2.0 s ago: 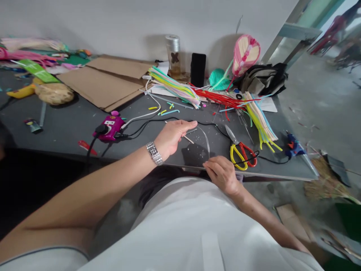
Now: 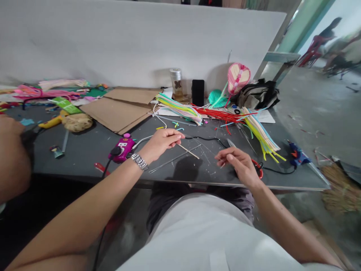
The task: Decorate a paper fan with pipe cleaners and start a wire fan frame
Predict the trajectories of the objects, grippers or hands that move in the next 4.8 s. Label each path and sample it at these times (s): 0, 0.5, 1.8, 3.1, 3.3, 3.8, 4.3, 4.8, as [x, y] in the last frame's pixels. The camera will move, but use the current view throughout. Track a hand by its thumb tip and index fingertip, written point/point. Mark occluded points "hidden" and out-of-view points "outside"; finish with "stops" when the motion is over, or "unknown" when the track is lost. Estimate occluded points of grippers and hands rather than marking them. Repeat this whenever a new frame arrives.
curved thin metal wire: [202, 147] [208, 165] [197, 147] [183, 154] [180, 152] [177, 146] [177, 151] [180, 152]
curved thin metal wire: [217, 153] [216, 167] [206, 139] [201, 151] [204, 150] [208, 150] [212, 157] [211, 150]
left hand: [184, 138]/[184, 140] [193, 137]/[196, 138] [194, 137]/[194, 133] [190, 139]/[189, 140] [193, 140]/[190, 142] [191, 135]/[189, 137] stops
right hand: [224, 154]/[219, 156] [203, 146]/[200, 154] [200, 140]/[200, 144] [194, 142]/[199, 146] [196, 141]/[202, 145] [201, 152]/[207, 158] [201, 146]/[206, 152] [201, 141]/[206, 145]

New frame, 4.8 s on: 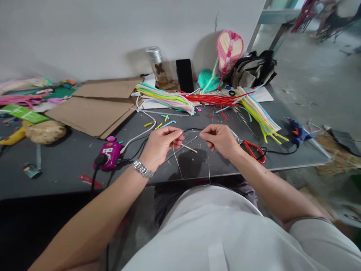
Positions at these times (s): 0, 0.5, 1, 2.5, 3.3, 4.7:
curved thin metal wire: [174, 151] [176, 153] [175, 154] [221, 143] [220, 122] [234, 107]
curved thin metal wire: [209, 143] [211, 142] [210, 141] [222, 146] [225, 128] [236, 110]
short wooden stick: [187, 147] [187, 147] [187, 147] [185, 145] [190, 144] [192, 130]
straight metal wire stem: [178, 151] [178, 151] [178, 151] [178, 151] [178, 151] [202, 127]
left hand: [187, 132]/[182, 134] [183, 131]/[180, 134] [185, 132]/[182, 135] [173, 146]/[177, 144] [187, 140]/[185, 142] [185, 146]/[186, 148]
right hand: [196, 135]/[202, 137] [201, 137]/[205, 140] [201, 136]/[204, 139] [215, 137]/[217, 141] [218, 122]/[219, 126] [235, 108]/[236, 111]

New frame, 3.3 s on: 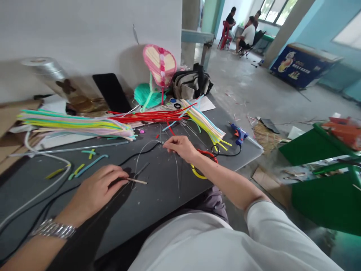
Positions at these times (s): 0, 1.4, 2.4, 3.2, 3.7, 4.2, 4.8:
curved thin metal wire: [164, 144] [170, 128] [176, 138] [158, 145] [145, 154] [155, 131] [155, 127]
curved thin metal wire: [171, 149] [174, 130] [179, 142] [160, 148] [147, 157] [158, 133] [158, 129]
short wooden stick: [134, 180] [133, 158] stops
straight metal wire stem: [121, 192] [141, 156] [156, 187] stops
black glue gun cord: [144, 151] [144, 151] [143, 148] [130, 139] [111, 132] [121, 127] [101, 122]
left hand: [123, 180]/[125, 180] [123, 187]/[125, 191] [114, 164]/[117, 165] [68, 143]/[69, 145] [22, 139]/[17, 140] [33, 143]/[30, 143] [23, 138]/[28, 135]
right hand: [159, 145]/[164, 149] [170, 129]/[176, 130] [170, 137]/[174, 137] [148, 133]/[153, 134] [129, 136]/[138, 138] [140, 114]/[148, 117] [131, 97]/[141, 103]

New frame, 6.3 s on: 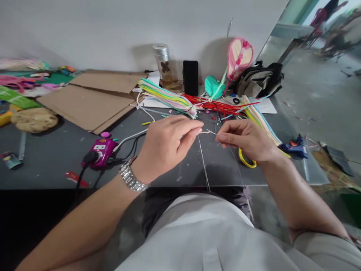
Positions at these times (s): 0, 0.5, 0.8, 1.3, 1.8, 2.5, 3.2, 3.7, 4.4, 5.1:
curved thin metal wire: [203, 132] [186, 163] [186, 154] [188, 147] [180, 162] [174, 148] [180, 143] [179, 148] [182, 149] [180, 146]
curved thin metal wire: [219, 137] [217, 159] [212, 154] [212, 148] [220, 153] [225, 146] [217, 146] [213, 148] [205, 154] [219, 146]
left hand: [199, 129]/[202, 129] [195, 151]/[194, 155] [195, 143]/[197, 141] [192, 140]/[198, 135] [190, 150]/[190, 145] [182, 137]/[184, 136] [187, 131]/[193, 131] [188, 132]/[193, 133] [189, 135]/[193, 135] [186, 131]/[193, 132]
right hand: [215, 137]/[220, 143] [198, 153]/[203, 156] [195, 143]/[200, 146] [198, 135]/[201, 135] [203, 146]/[206, 142] [210, 135]/[214, 133] [208, 132]/[203, 132] [208, 135]/[203, 134] [202, 144]/[198, 144] [206, 131]/[200, 133]

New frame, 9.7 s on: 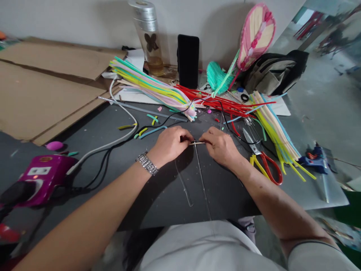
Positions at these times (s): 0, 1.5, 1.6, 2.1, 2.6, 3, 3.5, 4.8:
curved thin metal wire: hidden hidden hidden hidden hidden hidden [222, 147] [222, 156]
right hand: [208, 141]/[199, 142] [208, 140]/[199, 142] [208, 140]/[199, 141] [209, 140]/[199, 142] [208, 140]/[198, 141] [208, 140]/[199, 141] [224, 127]/[214, 125] [213, 141]/[210, 142]

